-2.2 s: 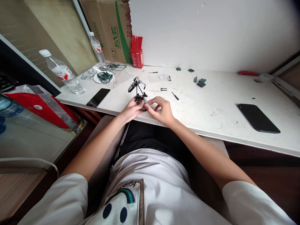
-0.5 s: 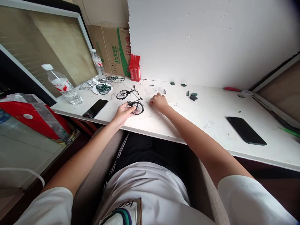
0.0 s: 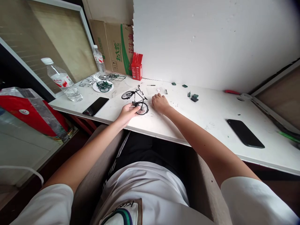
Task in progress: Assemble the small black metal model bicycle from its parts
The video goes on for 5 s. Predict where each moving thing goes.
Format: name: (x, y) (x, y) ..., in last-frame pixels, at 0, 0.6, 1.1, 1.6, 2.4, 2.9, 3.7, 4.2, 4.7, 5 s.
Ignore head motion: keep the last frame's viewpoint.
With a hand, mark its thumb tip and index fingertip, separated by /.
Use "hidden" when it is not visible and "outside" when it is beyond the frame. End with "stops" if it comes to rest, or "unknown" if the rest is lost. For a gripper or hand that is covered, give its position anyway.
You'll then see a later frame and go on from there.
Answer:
black metal model bicycle: (136, 100) (137, 99) (142, 101) (144, 102) (144, 102) (139, 105) stops
thin silver wire part: (156, 103) (158, 102) (156, 107) (154, 107) (154, 109) (152, 109) (153, 109) (154, 108) (153, 106) (153, 105)
left hand: (143, 106)/(139, 105) (145, 104)/(142, 104) (149, 108)/(146, 106) (151, 110)/(148, 107) (152, 112)/(147, 106) (151, 113)/(142, 108) stops
right hand: (153, 101)/(152, 101) (157, 102)/(157, 101) (155, 108)/(154, 109) (154, 110)/(153, 111) (154, 110)/(154, 109) (152, 107)/(153, 114) (152, 108)/(152, 112) (152, 109)/(158, 104) (154, 108)/(153, 105) (154, 108)/(155, 104)

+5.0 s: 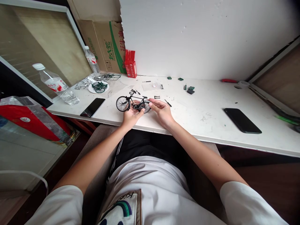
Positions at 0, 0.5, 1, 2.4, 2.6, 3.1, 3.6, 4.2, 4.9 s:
left hand: (145, 109)/(138, 103) (146, 110)/(139, 103) (146, 110)/(139, 103) (137, 105)/(131, 99) (138, 106)/(133, 100) (142, 108)/(137, 102) (144, 108)/(139, 103) (146, 110)/(140, 104) (146, 110)/(140, 105)
right hand: (149, 104)/(149, 100) (149, 105)/(150, 100) (149, 105)/(151, 101) (155, 97)/(152, 98) (154, 99)/(152, 99) (153, 96)/(152, 96) (148, 103)/(151, 106) (145, 108)/(146, 111) (143, 108)/(146, 111)

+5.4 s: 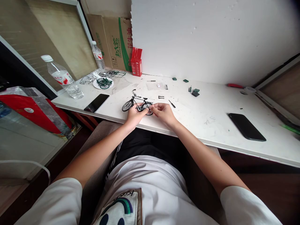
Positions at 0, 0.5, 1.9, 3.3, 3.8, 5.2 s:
right hand: (148, 105)/(150, 109) (151, 104)/(151, 111) (157, 113)/(156, 114) (149, 108)/(151, 111) (149, 106)/(150, 110) (156, 102)/(148, 110)

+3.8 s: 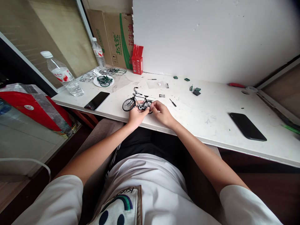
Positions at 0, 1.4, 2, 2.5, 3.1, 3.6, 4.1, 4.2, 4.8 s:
right hand: (149, 105)/(151, 108) (157, 101)/(149, 108) (160, 100)/(151, 109) (157, 101)/(151, 111) (160, 99)/(153, 112) (158, 108)/(152, 110) (154, 108)/(150, 105) (152, 110)/(149, 105) (151, 108)/(152, 110)

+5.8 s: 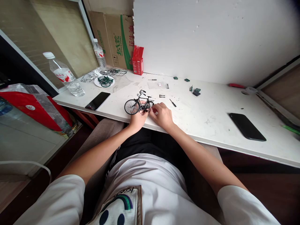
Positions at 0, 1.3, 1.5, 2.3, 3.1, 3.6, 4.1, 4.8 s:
small black U-shaped kickstand: (162, 96) (162, 96) (162, 96) (162, 96) (161, 97) (162, 97) (161, 93) (154, 101)
left hand: (151, 109)/(148, 103) (150, 107)/(142, 100) (150, 107)/(142, 99) (150, 106)/(145, 101) (151, 109)/(145, 102) (151, 109)/(145, 102) (151, 108)/(145, 102) (149, 106)/(142, 99)
right hand: (150, 109)/(152, 113) (166, 106)/(163, 107) (166, 108)/(163, 109) (171, 102)/(167, 98) (162, 96)/(160, 93) (162, 98)/(160, 97) (160, 94)/(160, 90) (155, 100)/(153, 99)

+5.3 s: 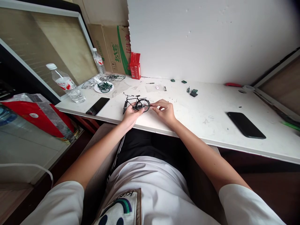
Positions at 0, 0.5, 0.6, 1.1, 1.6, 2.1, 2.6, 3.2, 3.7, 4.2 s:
black metal model bicycle: (136, 104) (136, 104) (136, 104) (134, 107) (134, 104) (135, 103) (139, 100) (154, 103) (154, 104) (152, 104)
small black U-shaped kickstand: (150, 106) (150, 109) (149, 110) (141, 119) (145, 111) (147, 109) (151, 106) (167, 103) (166, 106) (164, 107)
left hand: (146, 109)/(139, 103) (143, 107)/(139, 103) (142, 106)/(139, 103) (136, 110)/(136, 106) (137, 108)/(138, 103) (141, 105)/(139, 102) (146, 100)/(142, 99) (160, 99)/(159, 104) (157, 100)/(155, 107) (132, 109)/(129, 112)
right hand: (149, 106)/(149, 106) (150, 108)/(149, 111) (150, 109)/(148, 112) (145, 119)/(142, 120) (148, 112)/(144, 111) (148, 110)/(146, 110) (152, 106)/(151, 106) (165, 105)/(166, 105) (165, 105)/(167, 107) (162, 107)/(165, 110)

